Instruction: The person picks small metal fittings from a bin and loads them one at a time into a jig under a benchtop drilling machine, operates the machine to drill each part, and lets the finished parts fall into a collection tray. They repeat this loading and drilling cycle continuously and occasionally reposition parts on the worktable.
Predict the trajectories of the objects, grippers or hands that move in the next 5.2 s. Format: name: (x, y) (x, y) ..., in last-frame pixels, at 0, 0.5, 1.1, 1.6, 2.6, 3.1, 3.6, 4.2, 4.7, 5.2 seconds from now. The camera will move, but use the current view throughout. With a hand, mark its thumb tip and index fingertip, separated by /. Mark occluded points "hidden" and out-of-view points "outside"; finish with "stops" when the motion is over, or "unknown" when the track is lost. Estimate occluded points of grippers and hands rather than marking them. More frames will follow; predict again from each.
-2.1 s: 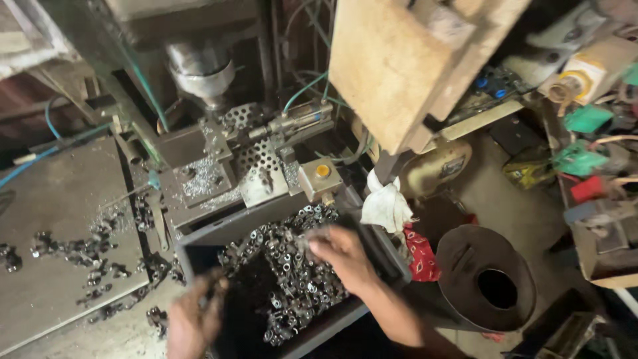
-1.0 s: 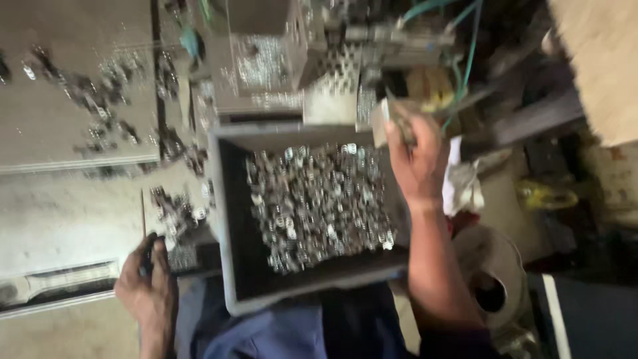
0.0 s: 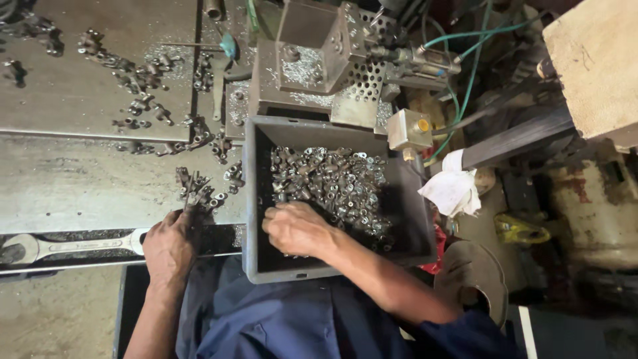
thin screwdriver with dark handle: (185, 207) (193, 200) (193, 198) (181, 207) (247, 188) (285, 185) (333, 54) (282, 168) (275, 188) (274, 188)
small metal fitting: hidden hidden hidden (202, 209) (284, 195) (352, 217) (374, 213) (367, 193) (342, 82) (349, 120)
left hand: (192, 223)/(191, 210) (196, 220)/(199, 205) (206, 217)/(200, 202) (197, 228)/(192, 212) (254, 214)/(253, 204) (287, 196)/(288, 184) (324, 54)/(314, 65) (280, 177)/(283, 165) (264, 207)/(277, 186) (264, 209)/(273, 191)
right hand: (272, 234)/(275, 233) (281, 235)/(284, 232) (338, 207)/(328, 200) (346, 222)/(336, 200) (320, 223)/(331, 191) (345, 224)/(343, 213) (354, 223)/(358, 215) (358, 210)/(362, 195) (342, 80)/(342, 78) (350, 124)/(349, 116)

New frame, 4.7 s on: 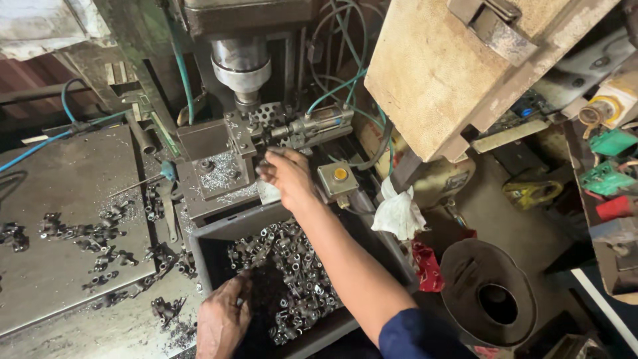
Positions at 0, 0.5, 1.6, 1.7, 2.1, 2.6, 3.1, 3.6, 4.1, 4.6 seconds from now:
thin screwdriver with dark handle: (246, 277) (247, 276) (149, 333) (152, 330) (166, 315) (172, 311) (180, 307) (223, 303) (250, 287) (260, 265)
small metal fitting: (265, 160) (279, 192) (263, 133) stops
small metal fitting: hidden hidden hidden hidden hidden hidden (187, 314) (246, 307) (274, 299) (386, 229)
left hand: (242, 300)/(247, 275) (245, 301)/(246, 280) (166, 352)/(155, 332) (170, 341)/(158, 330) (160, 346)/(164, 316) (162, 339)/(175, 311) (179, 319)/(175, 314) (236, 317)/(234, 311) (262, 302)/(261, 295) (258, 309)/(257, 273)
right hand: (268, 155)/(268, 153) (287, 190)/(284, 184) (334, 189)/(338, 174) (337, 188)/(341, 172) (352, 267)/(359, 241) (347, 274)/(348, 255) (346, 275)/(345, 256) (258, 330)/(248, 295) (275, 311)/(274, 296) (383, 242)/(388, 231)

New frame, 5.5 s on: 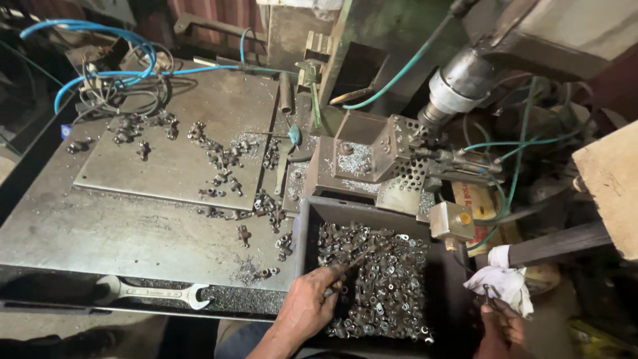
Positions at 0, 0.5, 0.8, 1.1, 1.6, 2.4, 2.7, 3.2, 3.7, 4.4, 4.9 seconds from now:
thin screwdriver with dark handle: (346, 268) (345, 224) (385, 158) (342, 147) (272, 128) (140, 262) (109, 269) (302, 254) (272, 168) (330, 256) (329, 252)
small metal fitting: (487, 298) (477, 307) (476, 308) (461, 300) (471, 298) (466, 297) (467, 290) (470, 293) (472, 299) (412, 208) (404, 156)
left hand: (336, 290)/(342, 268) (346, 225)/(357, 215) (370, 164)/(366, 168) (388, 160)/(386, 162) (285, 130)/(287, 124) (157, 262)/(148, 250) (125, 277)/(108, 264) (293, 283)/(297, 256) (279, 178)/(277, 165) (320, 277)/(331, 251) (318, 271)/(330, 248)
right hand: (481, 312)/(489, 302) (474, 312)/(477, 304) (459, 313)/(461, 306) (452, 303)/(457, 295) (467, 304)/(469, 294) (467, 298)/(471, 292) (464, 284)/(467, 278) (463, 278)/(465, 271) (473, 312)/(477, 304) (405, 208)/(403, 203) (399, 154)/(400, 154)

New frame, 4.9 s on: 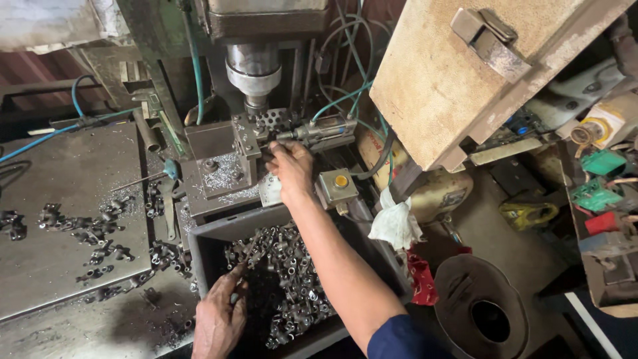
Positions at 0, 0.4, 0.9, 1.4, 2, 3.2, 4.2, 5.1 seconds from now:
thin screwdriver with dark handle: (242, 268) (242, 275) (161, 306) (131, 281) (126, 292) (253, 270) (218, 198) (240, 162)
small metal fitting: hidden hidden hidden hidden hidden (375, 245) (386, 255) (379, 255)
left hand: (239, 292)/(241, 264) (240, 288)/(241, 266) (172, 306)/(169, 295) (150, 295)/(146, 278) (131, 292)/(134, 287) (245, 306)/(252, 269) (217, 201)/(219, 195) (226, 175)/(233, 169)
right hand: (273, 144)/(275, 143) (303, 190)/(303, 170) (335, 205)/(339, 179) (365, 280)/(372, 256) (360, 271)/(361, 254) (375, 256)/(377, 242) (385, 265)/(385, 253) (382, 261)/(381, 253)

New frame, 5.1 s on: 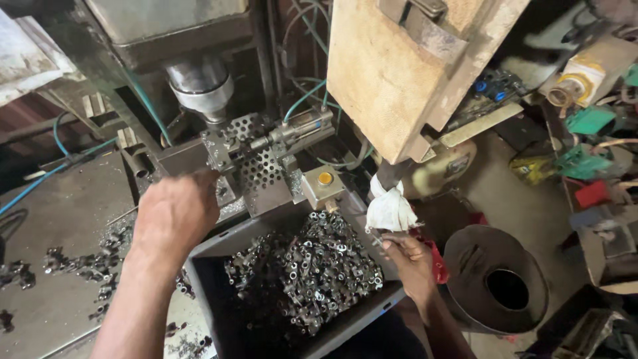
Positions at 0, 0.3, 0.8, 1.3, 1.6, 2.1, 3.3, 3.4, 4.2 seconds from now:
thin screwdriver with dark handle: (216, 176) (233, 160) (256, 295) (257, 286) (258, 287) (253, 293) (166, 289) (169, 303) (237, 290)
small metal fitting: (237, 151) (241, 152) (263, 193) hidden hidden hidden hidden hidden hidden
small metal fitting: (381, 240) (381, 240) (305, 222) (252, 154) (252, 153) (245, 146) stops
left hand: (204, 191)/(212, 183) (231, 176)/(227, 179) (250, 324)/(256, 296) (254, 322)/(258, 290) (256, 323)/(259, 287) (253, 315)/(252, 289) (171, 307)/(172, 288) (179, 322)/(176, 301) (241, 308)/(239, 299)
right hand: (386, 245)/(384, 237) (385, 247)/(382, 240) (322, 231)/(316, 220) (260, 152)/(262, 151) (263, 152)/(264, 151) (290, 182)/(288, 170) (361, 276)/(364, 255) (361, 276)/(364, 257) (265, 327)/(257, 296)

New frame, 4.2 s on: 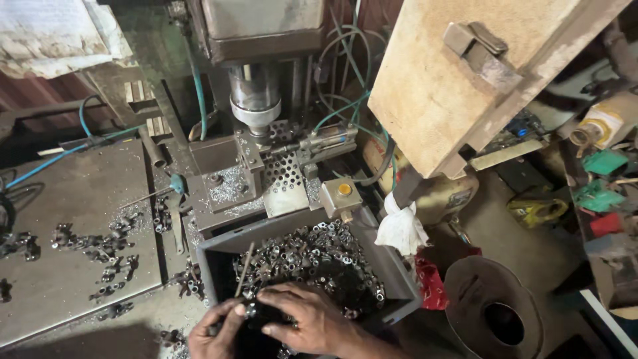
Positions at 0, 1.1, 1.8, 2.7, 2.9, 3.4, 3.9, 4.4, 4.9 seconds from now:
thin screwdriver with dark handle: (238, 291) (253, 290) (246, 286) (256, 163) (256, 161) (249, 299) (254, 292) (251, 295) (167, 326)
small metal fitting: (250, 305) (304, 289) (386, 253) (391, 259) (391, 258) (315, 220) (271, 155) stops
left hand: (240, 310)/(239, 301) (254, 310)/(257, 292) (246, 300)/(242, 280) (243, 176)/(239, 187) (250, 170)/(248, 173) (243, 325)/(247, 302) (249, 326)/(251, 295) (247, 325)/(250, 293) (179, 326)/(174, 318)
right hand: (269, 329)/(265, 297) (317, 295)/(310, 282) (394, 247)/(394, 235) (393, 268)/(393, 260) (393, 267)/(391, 260) (330, 228)/(325, 219) (278, 157)/(279, 155) (283, 189)/(283, 165) (337, 207)/(343, 185)

